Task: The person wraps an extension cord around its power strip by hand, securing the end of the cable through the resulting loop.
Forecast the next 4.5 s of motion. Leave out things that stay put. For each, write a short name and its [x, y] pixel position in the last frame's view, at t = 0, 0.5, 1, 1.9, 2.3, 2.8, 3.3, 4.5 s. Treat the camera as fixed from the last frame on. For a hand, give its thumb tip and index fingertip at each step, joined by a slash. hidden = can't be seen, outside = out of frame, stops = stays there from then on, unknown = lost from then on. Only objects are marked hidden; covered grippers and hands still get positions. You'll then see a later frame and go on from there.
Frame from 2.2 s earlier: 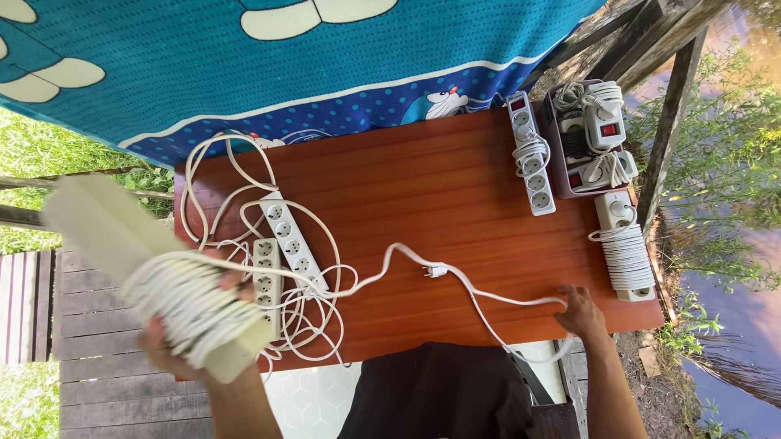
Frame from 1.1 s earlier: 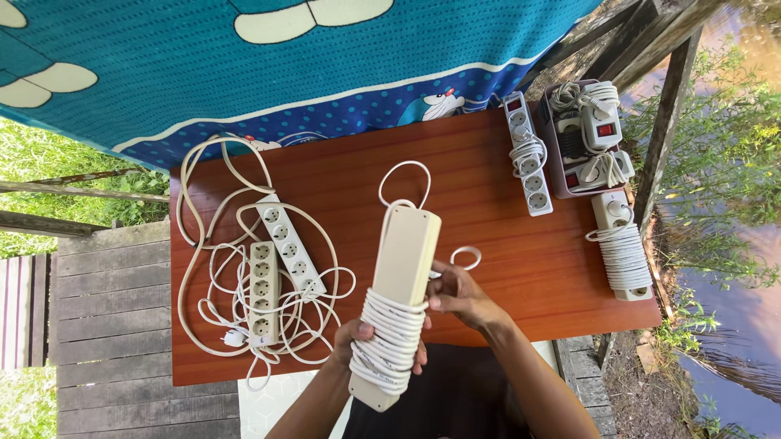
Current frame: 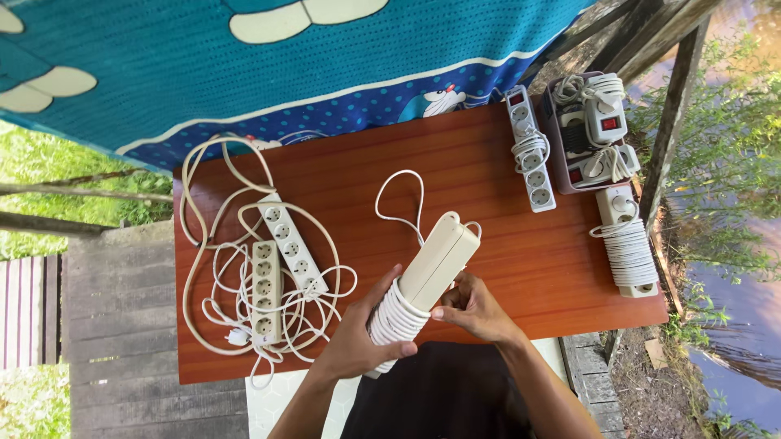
cream power strip with white cord: [419, 295] [417, 303] [420, 312] [408, 323] [405, 332] [409, 314] [413, 316] [407, 316]
left hand: [410, 339]/[394, 267] [400, 337]/[416, 291] [397, 304]/[432, 314] [380, 313]/[419, 321] [383, 324]/[417, 332] [421, 357]/[382, 299] [418, 369]/[388, 291] [419, 350]/[398, 290]
right hand: [432, 312]/[432, 285] [436, 312]/[427, 269] [427, 313]/[423, 291] [419, 326]/[409, 313] [418, 334]/[407, 332] [414, 321]/[410, 321] [432, 326]/[426, 299] [431, 325]/[424, 310]

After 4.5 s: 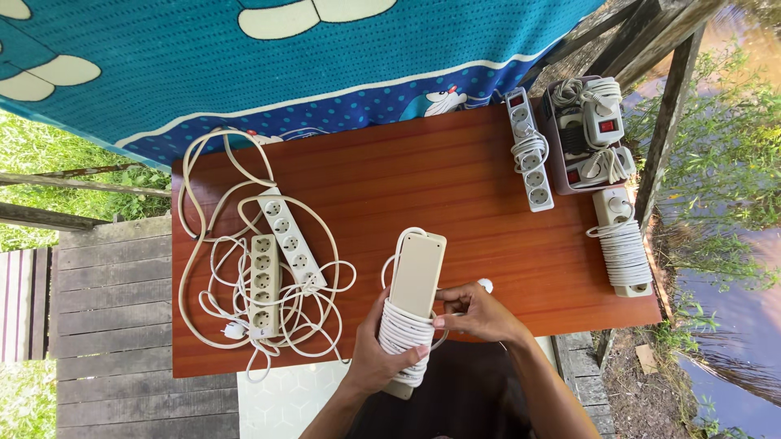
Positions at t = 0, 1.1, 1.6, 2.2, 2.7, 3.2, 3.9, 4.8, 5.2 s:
cream power strip with white cord: [410, 313] [405, 309] [391, 326] [404, 338] [426, 335] [420, 313] [407, 323] [402, 317] [393, 327]
left hand: [423, 346]/[403, 287] [420, 344]/[404, 288] [379, 356]/[417, 311] [369, 351]/[442, 329] [392, 338]/[441, 321] [394, 319]/[406, 292] [409, 341]/[411, 305] [396, 309]/[412, 304] [368, 311]/[422, 307]
right hand: [434, 323]/[427, 308] [413, 335]/[416, 287] [453, 312]/[454, 310] [436, 328]/[424, 294] [454, 336]/[426, 288] [431, 317]/[425, 289] [425, 315]/[418, 311] [422, 324]/[426, 287] [433, 317]/[442, 268]

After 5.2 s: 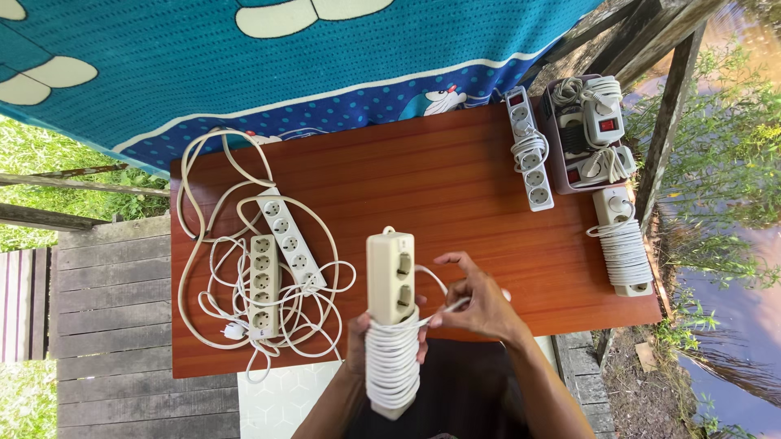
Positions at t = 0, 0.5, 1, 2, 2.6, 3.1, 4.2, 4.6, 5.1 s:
cream power strip with white cord: [392, 326] [385, 323] [395, 329] [412, 311] [411, 316] [412, 333] [417, 320] [413, 309] [409, 317]
left hand: [366, 310]/[420, 305] [352, 304]/[410, 319] [363, 312]/[433, 327] [381, 297]/[413, 308] [394, 305]/[411, 314] [385, 301]/[435, 329] [423, 350]/[420, 299] [434, 344]/[399, 275] [415, 344]/[402, 282]
right hand: [432, 316]/[441, 266] [483, 290]/[507, 291] [435, 295]/[447, 296] [425, 305]/[420, 278] [432, 322]/[432, 294] [436, 334]/[412, 298] [436, 327]/[431, 317] [421, 310]/[416, 298] [434, 310]/[430, 267]

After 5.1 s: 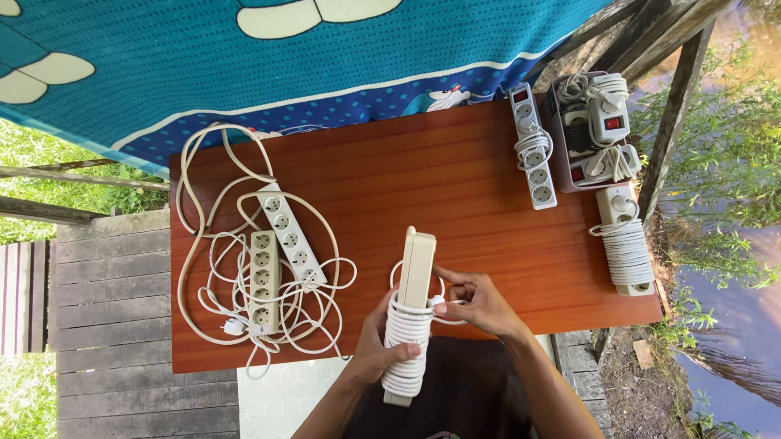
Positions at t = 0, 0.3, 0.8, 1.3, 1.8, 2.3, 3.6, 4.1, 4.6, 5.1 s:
cream power strip with white cord: [410, 317] [413, 325] [409, 326] [403, 321] [402, 314] [415, 311] [413, 310] [412, 308] [413, 310] [420, 295]
left hand: [416, 344]/[404, 282] [400, 353]/[439, 321] [394, 308]/[430, 327] [377, 303]/[427, 314] [403, 307]/[400, 289] [403, 302]/[418, 287] [426, 337]/[420, 284] [419, 333]/[420, 290] [407, 322]/[433, 291] [443, 320]/[392, 265]
right hand: [435, 310]/[432, 267] [427, 318]/[422, 300] [420, 328]/[415, 304] [419, 321]/[411, 312] [412, 317]/[415, 294] [437, 319]/[421, 280] [427, 305]/[429, 297] [431, 298]/[433, 291] [433, 296]/[425, 280] [426, 298]/[432, 286]

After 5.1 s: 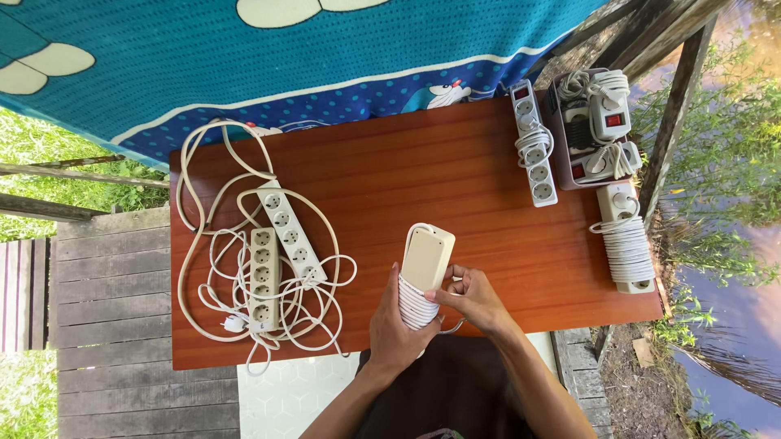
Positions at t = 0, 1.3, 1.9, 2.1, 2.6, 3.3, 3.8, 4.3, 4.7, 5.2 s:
cream power strip with white cord: [421, 293] [418, 309] [411, 320] [415, 331] [418, 333] [418, 309] [413, 310] [415, 321] [419, 334] [417, 311]
left hand: [444, 318]/[393, 263] [408, 320]/[418, 288] [383, 288]/[439, 310] [382, 294]/[442, 324] [396, 292]/[445, 344] [427, 321]/[412, 274] [413, 313]/[416, 290] [388, 306]/[443, 311] [388, 288]/[448, 303] [445, 346]/[405, 286]
right hand: [427, 296]/[433, 284] [438, 300]/[431, 294] [446, 301]/[430, 274] [453, 313]/[433, 298] [449, 321]/[420, 294] [434, 305]/[433, 290] [440, 309]/[422, 285] [447, 314]/[436, 304] [453, 319]/[438, 326] [430, 318]/[428, 301]

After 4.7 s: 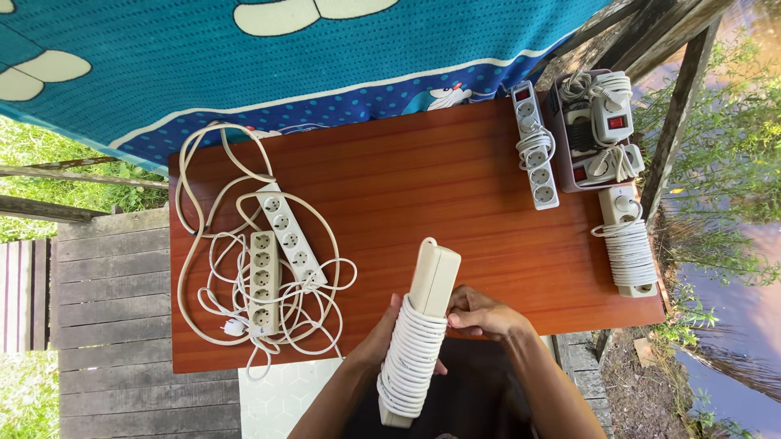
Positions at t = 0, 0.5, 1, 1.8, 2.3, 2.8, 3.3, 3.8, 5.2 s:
cream power strip with white cord: [417, 334] [415, 311] [410, 311] [396, 327] [384, 317] [387, 310] [404, 318] [400, 314] [390, 291]
left hand: [386, 288]/[446, 303] [443, 346]/[403, 285] [420, 336]/[418, 293] [369, 323]/[422, 308] [403, 336]/[372, 280] [404, 334]/[358, 275] [414, 349]/[388, 275] [403, 355]/[381, 273] [413, 311]/[388, 265]
right hand: [451, 319]/[436, 325] [428, 318]/[426, 301] [434, 315]/[432, 303] [421, 307]/[402, 287] [397, 313]/[392, 289] [424, 305]/[427, 283] [442, 307]/[446, 317] [457, 310]/[460, 311] [430, 276]/[425, 253]

